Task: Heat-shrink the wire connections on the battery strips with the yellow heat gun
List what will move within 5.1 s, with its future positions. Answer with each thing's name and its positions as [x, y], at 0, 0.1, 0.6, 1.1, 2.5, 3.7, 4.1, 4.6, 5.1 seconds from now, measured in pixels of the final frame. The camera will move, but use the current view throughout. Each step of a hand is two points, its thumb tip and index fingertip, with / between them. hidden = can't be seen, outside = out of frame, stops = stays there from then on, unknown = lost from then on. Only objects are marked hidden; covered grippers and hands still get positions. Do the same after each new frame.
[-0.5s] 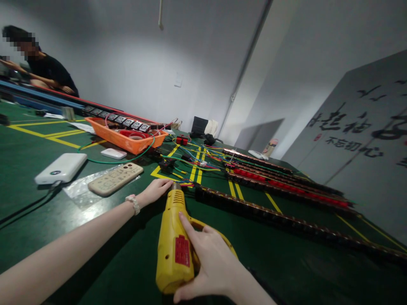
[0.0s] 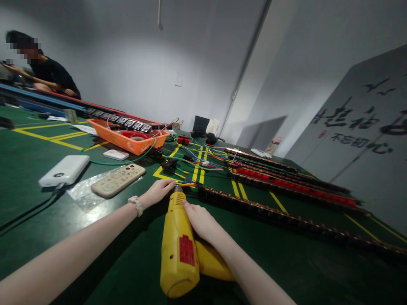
yellow heat gun: [179, 246] [179, 246] [194, 243] [206, 244] [184, 247] [194, 245] [186, 254] [202, 250] [208, 250]
left hand: [177, 183]/[175, 190] [177, 182]/[174, 190] [177, 183]/[171, 192] [177, 186]/[168, 194] [177, 183]/[173, 192] [177, 184]/[170, 195] stops

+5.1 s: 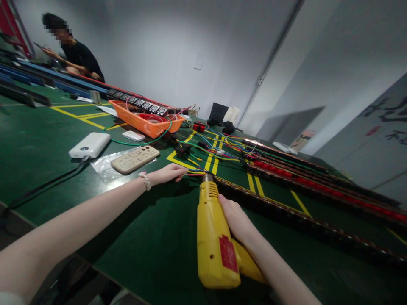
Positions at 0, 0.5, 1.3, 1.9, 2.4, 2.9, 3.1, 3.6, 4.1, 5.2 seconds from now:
yellow heat gun: [216, 237] [196, 236] [214, 234] [213, 235] [191, 235] [204, 232] [209, 231] [213, 235] hidden [207, 241]
right hand: [219, 195]/[212, 202] [200, 192]/[196, 202] [217, 193]/[210, 201] [215, 192]/[209, 202] [196, 191]/[191, 202] unknown

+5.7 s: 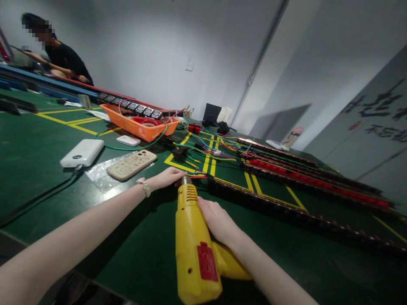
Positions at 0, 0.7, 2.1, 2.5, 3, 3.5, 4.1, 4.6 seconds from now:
yellow heat gun: [196, 243] [219, 237] [217, 237] [217, 236] [198, 239] [210, 235] [213, 243] [198, 244]
right hand: [198, 196]/[193, 208] [218, 195]/[212, 205] [220, 194]/[212, 204] [220, 194]/[211, 203] [202, 194]/[196, 206] [213, 195]/[207, 203] [215, 197]/[206, 208] [201, 197]/[196, 210]

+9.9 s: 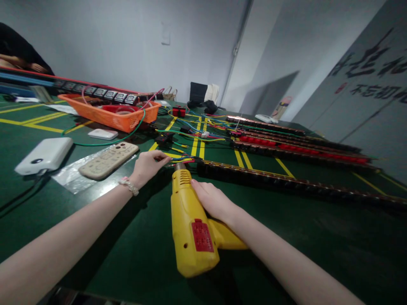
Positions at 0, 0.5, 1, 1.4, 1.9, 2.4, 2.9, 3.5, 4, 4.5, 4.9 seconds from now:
yellow heat gun: [193, 222] [199, 217] [207, 217] [187, 221] [204, 216] [203, 219] [189, 222] [208, 216] [205, 216] [187, 221] [188, 221]
left hand: [171, 159]/[168, 159] [172, 166]/[170, 168] [171, 160]/[165, 173] [171, 159]/[167, 171] [171, 159]/[163, 173] [172, 160]/[164, 173] [171, 160]/[169, 171] [171, 160]/[164, 173] [171, 160]/[164, 172] [172, 160]/[169, 171] [172, 160]/[168, 171]
right hand: [191, 179]/[189, 192] [198, 177]/[194, 189] [202, 176]/[199, 189] [184, 179]/[182, 191] [199, 178]/[197, 189] [199, 178]/[197, 189] [186, 183]/[184, 187] [206, 176]/[202, 187] [204, 178]/[200, 185] [188, 178]/[185, 191] [188, 178]/[185, 192]

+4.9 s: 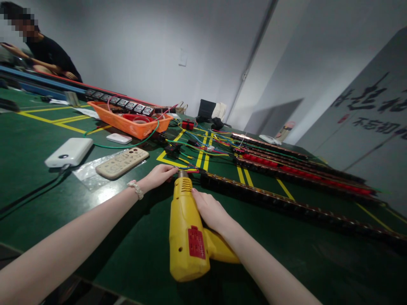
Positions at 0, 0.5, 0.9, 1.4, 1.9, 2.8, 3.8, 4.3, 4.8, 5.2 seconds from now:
yellow heat gun: [188, 228] [196, 228] [205, 226] [191, 226] [191, 227] [185, 226] [204, 225] [203, 225] [186, 224] [183, 224]
right hand: [193, 187]/[188, 200] [200, 188]/[194, 198] [209, 189]/[204, 197] [195, 186]/[190, 198] [195, 188]/[190, 199] [191, 186]/[187, 198] [208, 187]/[202, 197] [207, 188]/[202, 196] [194, 185]/[190, 196] [191, 186]/[187, 198]

